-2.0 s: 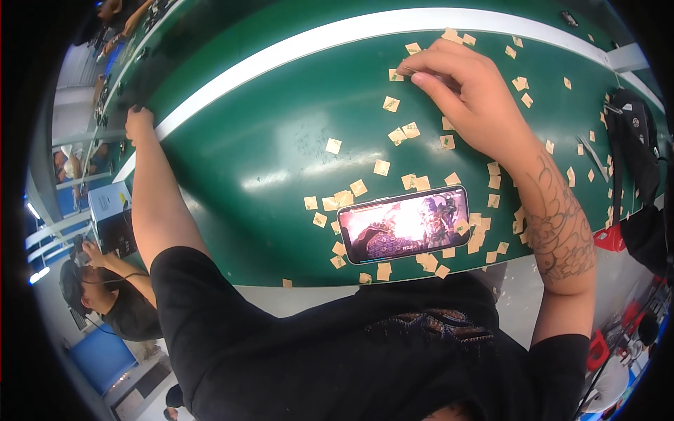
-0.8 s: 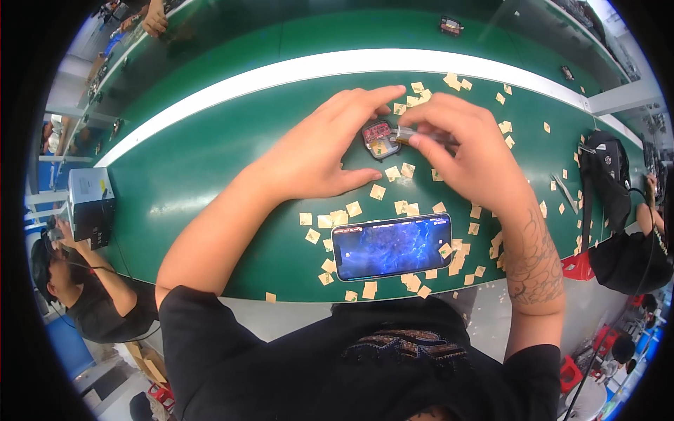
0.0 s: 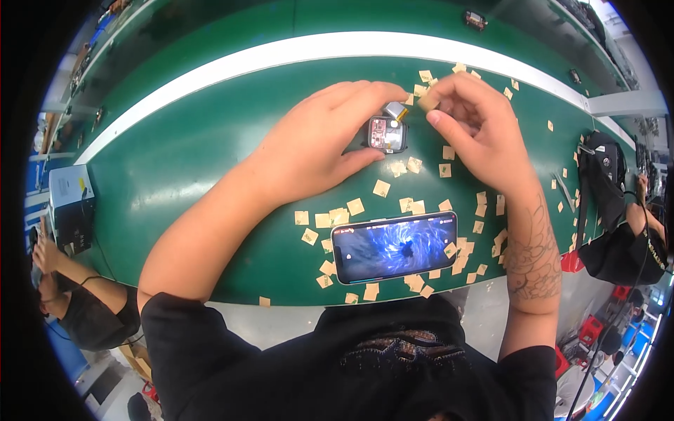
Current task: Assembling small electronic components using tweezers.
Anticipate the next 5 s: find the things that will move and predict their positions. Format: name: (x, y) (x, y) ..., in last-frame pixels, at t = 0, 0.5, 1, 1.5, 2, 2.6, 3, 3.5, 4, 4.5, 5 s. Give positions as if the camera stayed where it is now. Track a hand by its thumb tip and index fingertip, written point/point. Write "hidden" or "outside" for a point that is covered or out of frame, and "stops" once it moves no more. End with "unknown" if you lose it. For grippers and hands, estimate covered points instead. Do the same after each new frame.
small black device casing with red circuit board and battery: (386, 133) (397, 136) (399, 128) (392, 132) (386, 137) (384, 137) (400, 137) (396, 131) (327, 26) (309, 5) (309, 5)
small black device casing with red circuit board and battery: hidden (107, 103) (107, 103) (107, 103) (107, 103) (107, 103) (107, 103) (107, 103) (107, 103) (107, 103) (183, 114)
metal tweezers: (451, 112) (435, 119) (440, 127) (425, 128) (428, 126) (422, 130) (430, 121) (448, 120) (455, 90) (457, 89) (451, 89)
tan square of adhesive backing paper: (428, 103) (405, 105) (424, 123) (404, 123) (410, 119) (401, 125) (414, 118) (442, 104) (437, 75) (432, 74) hidden
left hand: (374, 152)/(404, 99) (371, 159)/(390, 132) (371, 155)/(385, 137) (370, 151)/(384, 133) (374, 150)/(386, 116) (374, 152)/(386, 116) (376, 149)/(388, 110) (379, 132)/(390, 106) (302, 33)/(301, 14) (185, 51)/(172, 32) (141, 72)/(133, 62)
right hand: (427, 120)/(429, 104) (413, 127)/(412, 112) (424, 133)/(417, 117) (407, 131)/(402, 115) (404, 134)/(402, 116) (404, 135)/(399, 121) (407, 118)/(404, 104) (403, 123)/(401, 105) (432, 87)/(435, 72) (440, 80)/(438, 82) (431, 83)/(429, 83)

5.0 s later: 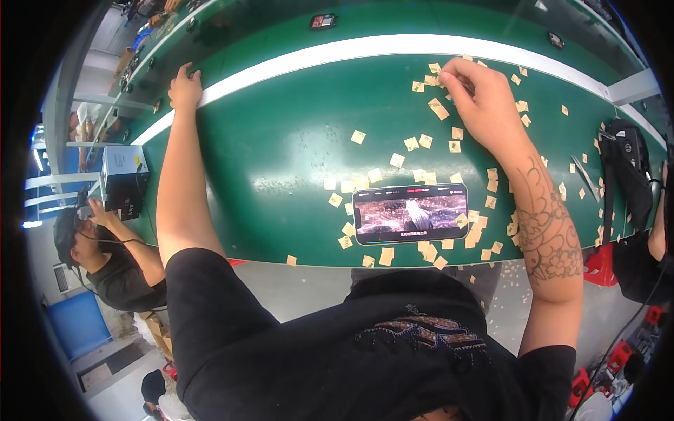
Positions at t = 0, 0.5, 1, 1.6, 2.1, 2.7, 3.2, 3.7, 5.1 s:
small black device casing with red circuit board and battery: (254, 83) (378, 109) (359, 90) (349, 89) (353, 97) (374, 105) (373, 107) (373, 109) (389, 108)
metal tweezers: (461, 81) (471, 77) (414, 115) (420, 121) (444, 107) (439, 112) (451, 111) stops
left hand: (198, 73)/(190, 63) (398, 120)/(407, 100) (380, 130)/(405, 82) (393, 137)/(410, 76) (396, 137)/(404, 85) (394, 143)/(400, 122) stops
right hand: (443, 77)/(443, 78) (452, 69)/(446, 66) (419, 117)/(404, 108) (432, 124)/(419, 113) (433, 112)/(427, 100) (421, 124)/(421, 110) (428, 122)/(421, 100) (427, 130)/(422, 113) (431, 119)/(427, 107)

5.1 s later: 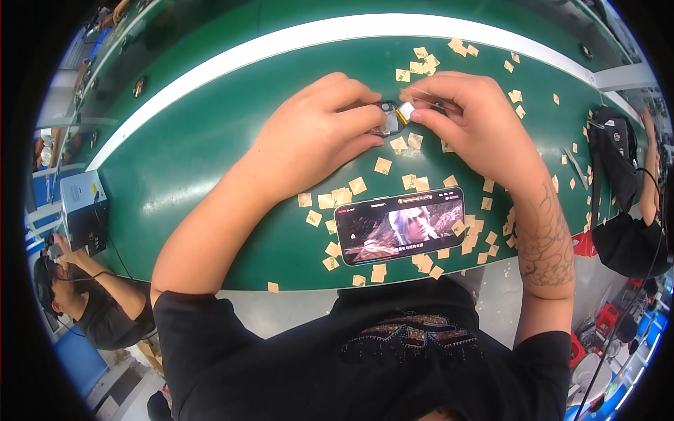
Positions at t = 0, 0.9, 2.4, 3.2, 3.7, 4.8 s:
small black device casing with red circuit board and battery: (390, 119) (376, 122) (399, 91) outside outside hidden
small black device casing with red circuit board and battery: (139, 86) (139, 86) (139, 86) (239, 56) (305, 51) (357, 113)
metal tweezers: (435, 104) (422, 111) (424, 82) (448, 63) (450, 64) (400, 124)
left hand: (369, 140)/(379, 118) (374, 140)/(382, 105) (371, 88)/(371, 70) (202, 47)/(191, 27) (292, 61)/(308, 27) (358, 133)/(378, 94)
right hand: (417, 113)/(411, 98) (400, 122)/(395, 107) (401, 92)/(403, 80) (428, 56)/(428, 58) (432, 59)/(422, 52) (426, 132)/(416, 119)

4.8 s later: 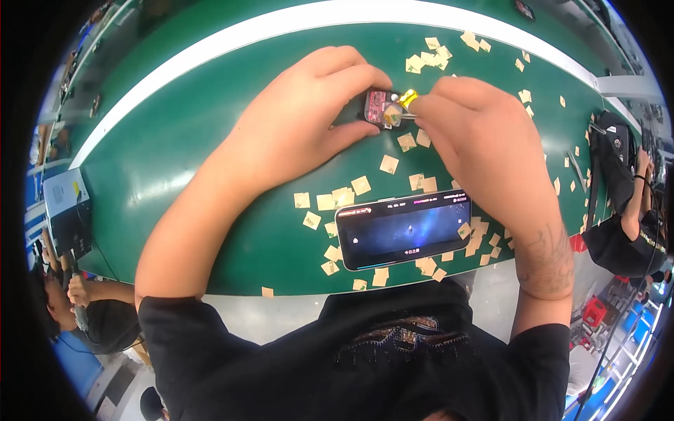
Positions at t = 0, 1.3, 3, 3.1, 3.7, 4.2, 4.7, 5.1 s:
small black device casing with red circuit board and battery: (383, 108) (409, 118) (410, 121) (410, 126) (406, 125) (397, 127) (413, 120) (467, 125)
metal tweezers: (409, 117) (456, 109) (444, 103) (432, 108) (438, 107) (432, 108) (455, 88) (447, 86)
tan square of adhesive backing paper: (392, 115) (433, 111) (415, 92) (404, 97) (416, 91) (410, 96) (437, 69) (426, 61)
left hand: (361, 124)/(386, 83) (365, 133)/(384, 111) (368, 131)/(387, 113) (368, 133)/(388, 112) (370, 134)/(389, 111) (376, 139)/(392, 99) (371, 136)/(396, 115) (381, 123)/(403, 78)
right hand: (436, 127)/(427, 113) (421, 110)/(408, 92) (421, 115)/(414, 96) (417, 111)/(411, 97) (409, 114)/(407, 94) (411, 117)/(412, 109) (424, 92)/(424, 76) (402, 105)/(400, 84)

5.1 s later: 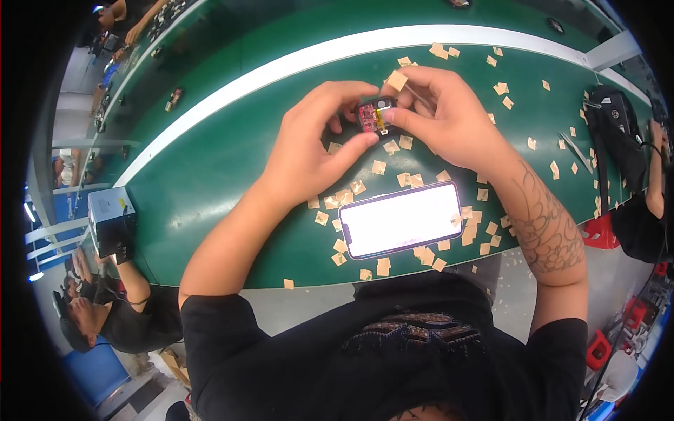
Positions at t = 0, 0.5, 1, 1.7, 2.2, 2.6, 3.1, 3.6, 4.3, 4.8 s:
small black device casing with red circuit board and battery: (377, 116) (295, 35) (288, 24) stops
small black device casing with red circuit board and battery: (174, 99) (174, 99) (228, 98) (363, 117) (304, 111) (291, 119) (304, 116) (334, 118) (331, 125) (344, 115)
metal tweezers: (419, 97) (423, 69) (435, 63) (430, 78) (425, 89) (388, 121) (413, 118) (426, 108) (400, 123) (411, 107)
tan square of adhesive backing paper: (397, 80) (401, 62) hidden hidden hidden hidden hidden hidden hidden hidden
tan square of adhesive backing paper: hidden hidden hidden hidden (368, 117) (377, 121) (389, 110) (408, 106) (385, 125) (395, 108)
left hand: (369, 137)/(377, 98) (296, 38)/(291, 27) (210, 78)/(199, 63) (362, 128)/(374, 95) (356, 137)/(368, 87) (362, 137)/(375, 88) (366, 135)/(371, 83) (364, 143)/(372, 120) (364, 143)/(365, 114) (368, 138)/(365, 108)
right hand: (384, 120)/(382, 103) (402, 71)/(405, 70) (420, 60)/(420, 63) (420, 67)/(421, 69) (413, 86)/(400, 84) (401, 123)/(392, 112) (397, 115)/(388, 102) (407, 115)/(394, 100) (387, 117)/(378, 107) (393, 111)/(386, 104)

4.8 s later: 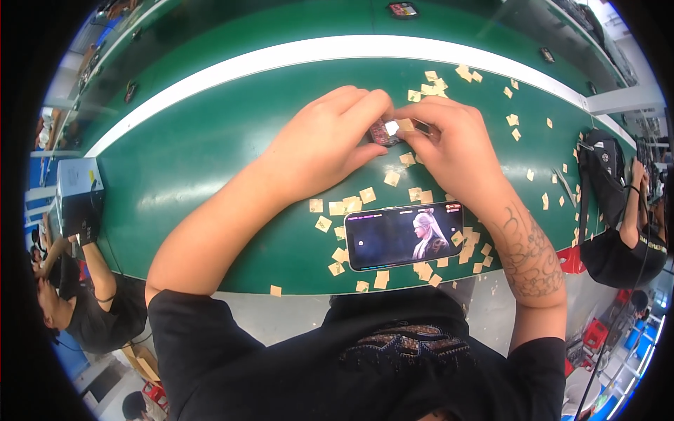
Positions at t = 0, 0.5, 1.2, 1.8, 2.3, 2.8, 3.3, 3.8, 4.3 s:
small black device casing with red circuit board and battery: (385, 132) (453, 149) (404, 71) (298, 27) (339, 24) stops
small black device casing with red circuit board and battery: (131, 92) (131, 92) (131, 92) (131, 92) (131, 92) (131, 92) (154, 73) (382, 138) (371, 137)
metal tweezers: (423, 128) (388, 133) (425, 109) (446, 90) (448, 90) (447, 94) (447, 91) (453, 96) (408, 141)
tan square of adhesive backing paper: (405, 125) (367, 127) (402, 93) (424, 82) hidden hidden hidden hidden hidden
left hand: (373, 152)/(379, 121) (351, 164)/(361, 133) (336, 84)/(329, 67) (280, 35)/(281, 16) (225, 42)/(214, 29) (206, 46)/(194, 37) (167, 63)/(163, 47) (376, 142)/(402, 93) (367, 157)/(392, 92)
right hand: (405, 129)/(398, 120) (383, 137)/(385, 119) (407, 110)/(408, 95) (429, 84)/(431, 88) (432, 82)/(433, 85) (427, 88)/(425, 89) (429, 84)/(428, 84) (431, 90)/(427, 85) (412, 140)/(404, 130)

